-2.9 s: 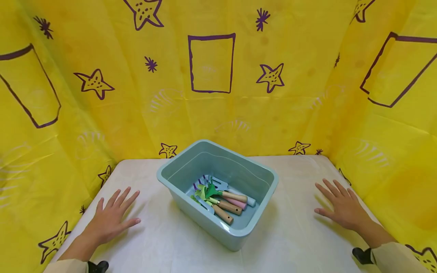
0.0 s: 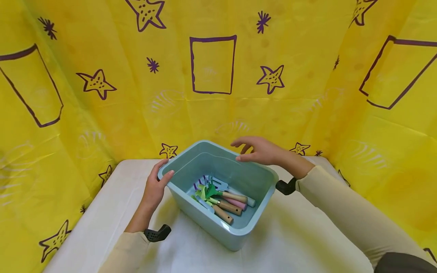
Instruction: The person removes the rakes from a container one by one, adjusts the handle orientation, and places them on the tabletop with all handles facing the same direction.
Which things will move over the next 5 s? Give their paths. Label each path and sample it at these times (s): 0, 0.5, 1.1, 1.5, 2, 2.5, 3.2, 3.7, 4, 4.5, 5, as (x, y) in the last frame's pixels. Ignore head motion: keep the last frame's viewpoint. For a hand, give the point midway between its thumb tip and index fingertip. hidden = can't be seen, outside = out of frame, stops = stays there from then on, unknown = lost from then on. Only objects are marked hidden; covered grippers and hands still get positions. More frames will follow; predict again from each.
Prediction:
dark green rake with pale wooden handle: (226, 195) (226, 195) (226, 195) (226, 195) (226, 195) (224, 193) (214, 180) (216, 165) (222, 157) (238, 146) (259, 149)
right hand: (231, 154) (219, 162) (208, 173) (208, 180) (214, 191) (218, 196) (212, 183) (214, 170) (220, 162) (238, 151) (257, 152)

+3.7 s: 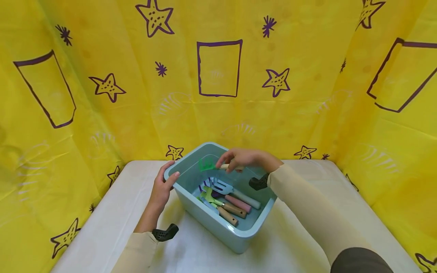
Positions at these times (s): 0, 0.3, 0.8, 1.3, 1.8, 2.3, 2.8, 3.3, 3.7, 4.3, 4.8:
dark green rake with pale wooden handle: (221, 166) (227, 159) (243, 148) (265, 151) (279, 160) (288, 175) (288, 183) (289, 188) (290, 190) (287, 181) (286, 174)
right hand: (219, 171) (225, 164) (243, 152) (262, 154) (277, 164) (284, 180) (285, 189) (286, 195) (291, 203) (290, 192) (287, 185)

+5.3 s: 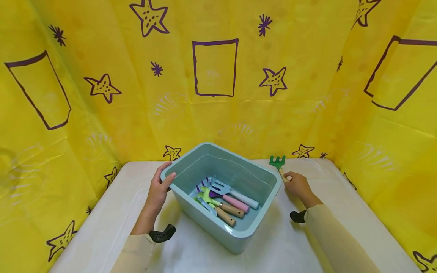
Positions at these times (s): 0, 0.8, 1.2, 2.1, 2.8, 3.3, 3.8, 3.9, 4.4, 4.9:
right hand: (284, 182) (283, 151) (266, 134) (223, 150) (207, 178) (211, 193) (217, 207) (218, 208) (214, 208) (213, 209)

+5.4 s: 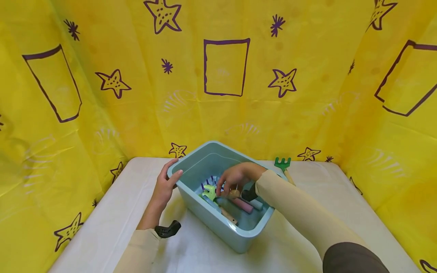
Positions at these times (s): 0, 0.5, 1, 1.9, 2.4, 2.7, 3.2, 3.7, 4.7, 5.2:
light green rake with wooden handle: (223, 195) (226, 183) (231, 159) (266, 144) (287, 151) (295, 156) (305, 173) (306, 181) (304, 183) (302, 182)
right hand: (219, 197) (223, 182) (231, 162) (264, 147) (287, 151) (295, 158) (305, 174) (309, 186) (305, 188) (306, 178)

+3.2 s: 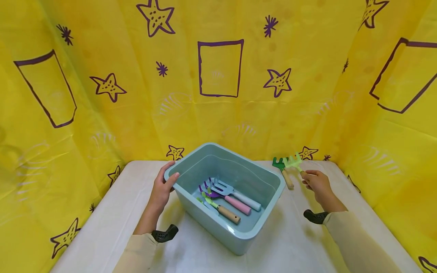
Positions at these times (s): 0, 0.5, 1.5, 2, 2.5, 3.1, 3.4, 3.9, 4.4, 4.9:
light green rake with wooden handle: (302, 172) (304, 180) (301, 182) stops
right hand: (303, 174) (307, 185) (303, 187) (304, 177) (287, 147) (259, 136) (242, 140) (217, 159) (206, 175) (207, 189)

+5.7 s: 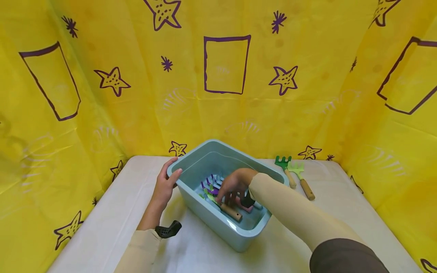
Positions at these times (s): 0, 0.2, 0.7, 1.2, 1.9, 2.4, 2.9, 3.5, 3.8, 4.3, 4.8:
light green rake with wooden handle: (222, 206) (223, 206) (223, 203) (221, 204) (223, 193) (224, 188) (223, 182) (225, 167) (232, 158) (247, 149) (278, 147)
right hand: (215, 204) (217, 206) (218, 203) (215, 203) (220, 194) (223, 190) (223, 185) (226, 171) (233, 162) (249, 153) (279, 151)

